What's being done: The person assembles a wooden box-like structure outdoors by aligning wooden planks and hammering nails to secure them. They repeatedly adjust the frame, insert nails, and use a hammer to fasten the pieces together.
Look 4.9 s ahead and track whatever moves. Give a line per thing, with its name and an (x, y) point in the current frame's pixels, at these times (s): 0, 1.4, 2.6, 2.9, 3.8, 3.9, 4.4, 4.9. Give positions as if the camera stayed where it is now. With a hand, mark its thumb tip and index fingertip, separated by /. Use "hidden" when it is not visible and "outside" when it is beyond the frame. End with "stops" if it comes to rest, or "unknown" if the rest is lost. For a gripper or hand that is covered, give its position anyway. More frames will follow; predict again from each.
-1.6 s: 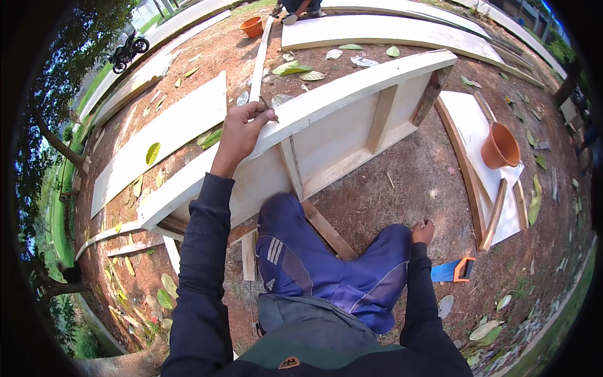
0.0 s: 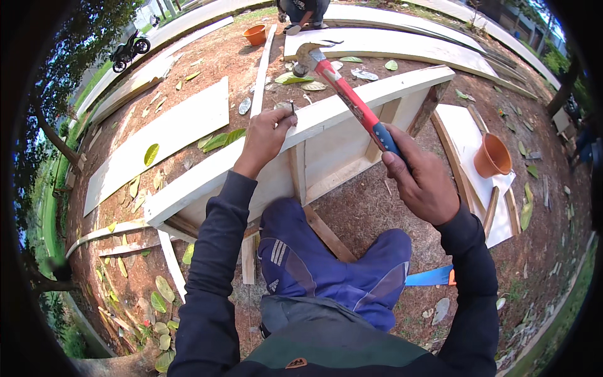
claw hammer with red and blue handle: (351, 99) (380, 38) (336, 90) (331, 152) (346, 157) (346, 135) (355, 120) (388, 193)
left hand: (293, 117)/(291, 118) (298, 114)/(295, 110) (272, 105)/(277, 103) (270, 102)/(277, 99) (271, 106)/(276, 100) (270, 107)/(276, 100) (270, 105)/(276, 99) (291, 105)/(286, 94)
right hand: (387, 160)/(383, 137) (394, 101)/(393, 59) (382, 128)/(376, 92) (378, 148)/(371, 118) (375, 164)/(375, 135) (373, 164)/(372, 134) (374, 162)/(376, 126) (388, 225)/(395, 216)

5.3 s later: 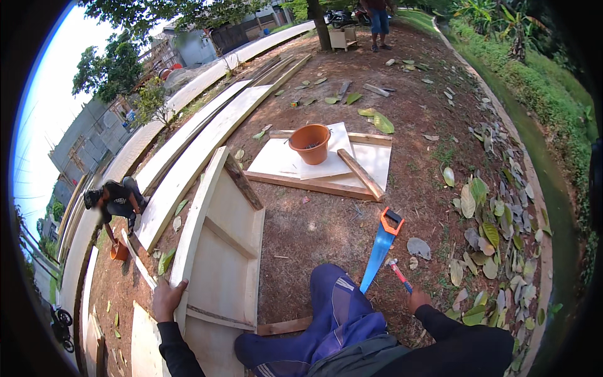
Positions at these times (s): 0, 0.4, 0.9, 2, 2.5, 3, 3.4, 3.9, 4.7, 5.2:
wooden framed plywood panel: (219, 292) (222, 290) (204, 283) (152, 247) (141, 322) (189, 339) (196, 348) (204, 342) (205, 316) (209, 321)
claw hammer with red and blue handle: (400, 276) (408, 290) (401, 300) stops
left hand: (186, 282)/(166, 280) (190, 256)/(178, 248) (169, 267)/(152, 256) (103, 293)/(85, 286) (183, 351)/(176, 350) outside outside outside (156, 332)/(158, 337) (172, 340)/(160, 346)
right hand: (406, 296)/(415, 292) (408, 310)/(416, 301) (331, 274)/(338, 263) (263, 129)/(260, 124) (78, 255)/(64, 216) (152, 326)/(135, 312) (171, 341)/(154, 332) (179, 344)/(157, 335) (368, 261)/(373, 259) (299, 257)/(302, 243)

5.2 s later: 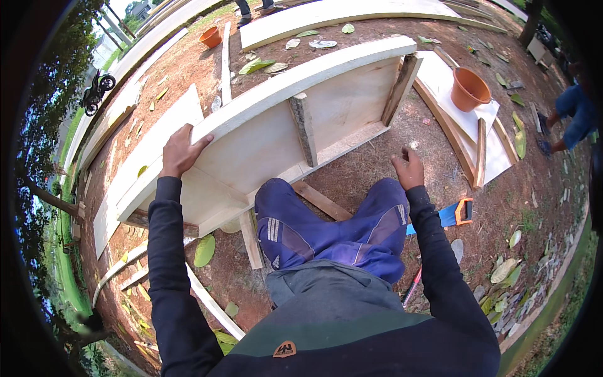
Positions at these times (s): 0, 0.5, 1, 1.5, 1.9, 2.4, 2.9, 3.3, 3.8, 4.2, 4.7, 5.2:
wooden framed plywood panel: (264, 141) (266, 151) (251, 152) (255, 152) (254, 168) (242, 197) (250, 162) (238, 155) (233, 155) (241, 157) (237, 154) (237, 159)
short brown wooden batten: (318, 200) (318, 200) (318, 200) (309, 191) (303, 190) (298, 154) (330, 175) (323, 177) (321, 177) (334, 187) stops
left hand: (210, 135)/(191, 135) (224, 156)/(194, 149) (188, 188)/(167, 184) (187, 192)/(165, 175) (197, 231)/(168, 218) (198, 245)/(167, 235) (193, 208)/(165, 194) (192, 202)/(165, 198) (192, 190)/(168, 168) (267, 138)/(226, 107) (251, 118)/(218, 101) (230, 95)/(209, 87)
right hand: (392, 158)/(403, 149) (338, 86)/(325, 64) (286, 96)/(272, 79) (322, 196)/(321, 179) (329, 212)/(337, 200) (337, 204)/(351, 196) (341, 197)/(352, 190) (337, 196)/(343, 192) (335, 193)/(341, 190) (382, 185)/(389, 178) (389, 194)/(397, 188) (393, 201)/(399, 197)

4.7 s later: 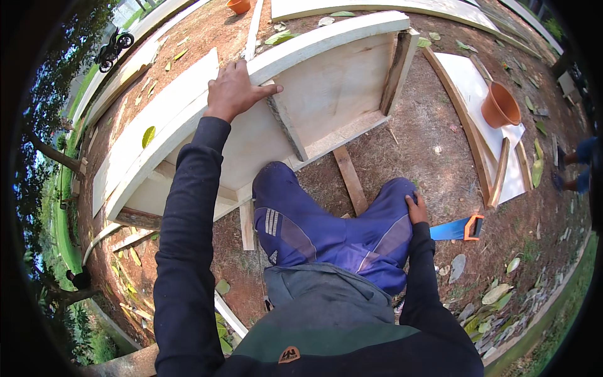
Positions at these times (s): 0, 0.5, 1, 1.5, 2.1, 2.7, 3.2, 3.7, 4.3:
wooden framed plywood panel: (254, 127) (253, 132) (246, 127) (246, 133) (242, 128) (243, 130) (260, 136) stops
left hand: (278, 90)/(242, 65) (256, 62)/(233, 51) (244, 62)/(226, 56) (248, 59)/(217, 53) (241, 58)/(221, 61) (240, 63)/(218, 57) (249, 71)/(220, 56) (261, 94)/(224, 71) (241, 100)/(209, 78)
right hand: (405, 195)/(414, 190) (409, 204)/(413, 200) (417, 241)/(409, 243) (412, 246)/(406, 248) (403, 256)/(401, 254) (412, 249)/(409, 249) (374, 252)/(366, 236) (307, 224)/(293, 208) (360, 164)/(365, 164)

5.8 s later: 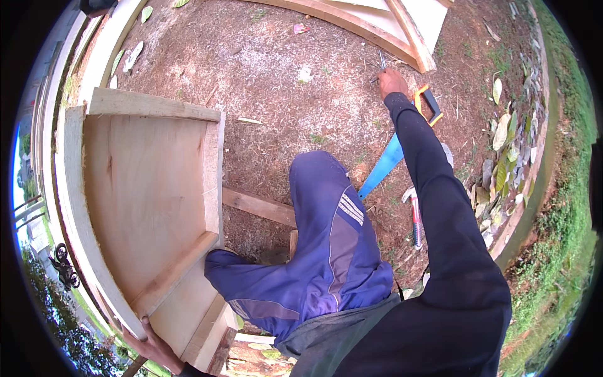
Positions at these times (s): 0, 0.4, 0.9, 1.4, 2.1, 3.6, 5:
wooden framed plywood panel: (165, 278) (168, 298) (162, 312) (165, 320) (165, 322) (169, 322) (165, 316)
claw hammer with red and blue handle: (416, 217) (416, 217) (416, 217) (416, 217) (416, 217) hidden (410, 185)
metal nail: (383, 64) (349, 83) (131, 316) (125, 321) (126, 322) (127, 297) (127, 305)
left hand: (141, 321)/(122, 324) (154, 308)/(127, 319) (159, 304)/(131, 315) (158, 303)/(131, 314) (159, 304)/(132, 314) (158, 295)/(133, 299) (159, 300)/(132, 305)
right hand: (380, 79)/(377, 77) (353, 85)/(348, 80) (139, 318)/(123, 312) (124, 322)/(110, 320) (125, 322)/(113, 321) (180, 220)/(161, 202) (407, 166)/(410, 164)

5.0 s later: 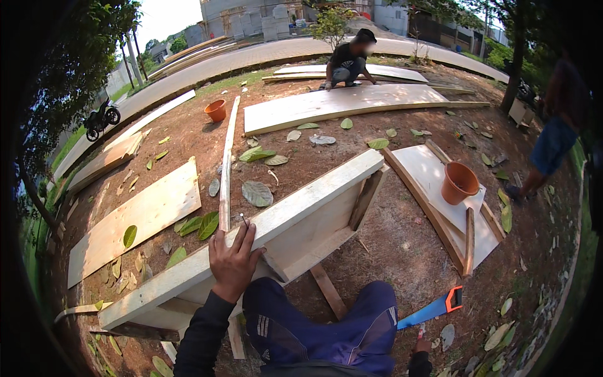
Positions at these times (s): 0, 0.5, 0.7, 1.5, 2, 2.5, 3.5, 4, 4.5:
wooden framed plywood panel: (250, 259) (246, 262) (243, 263) stops
claw hammer with red and blue handle: (421, 336) (391, 259) (328, 229) (305, 204) (296, 178) (287, 147) (294, 218) (309, 224) (318, 233)
left hand: (261, 251)/(252, 225) (267, 250)/(259, 226) (264, 250)/(255, 225) (267, 249)/(258, 225) (266, 249)/(257, 224) (266, 249)/(257, 224) (268, 251)/(245, 243) (268, 249)/(244, 241) (266, 246)/(232, 223)
right hand: (416, 339)/(418, 340) (387, 305)/(386, 287) (358, 288)/(347, 249) (334, 252)/(310, 216) (331, 240)/(307, 201) (326, 235)/(304, 187) (333, 256)/(311, 221) (340, 267)/(329, 236) (345, 281)/(341, 253)

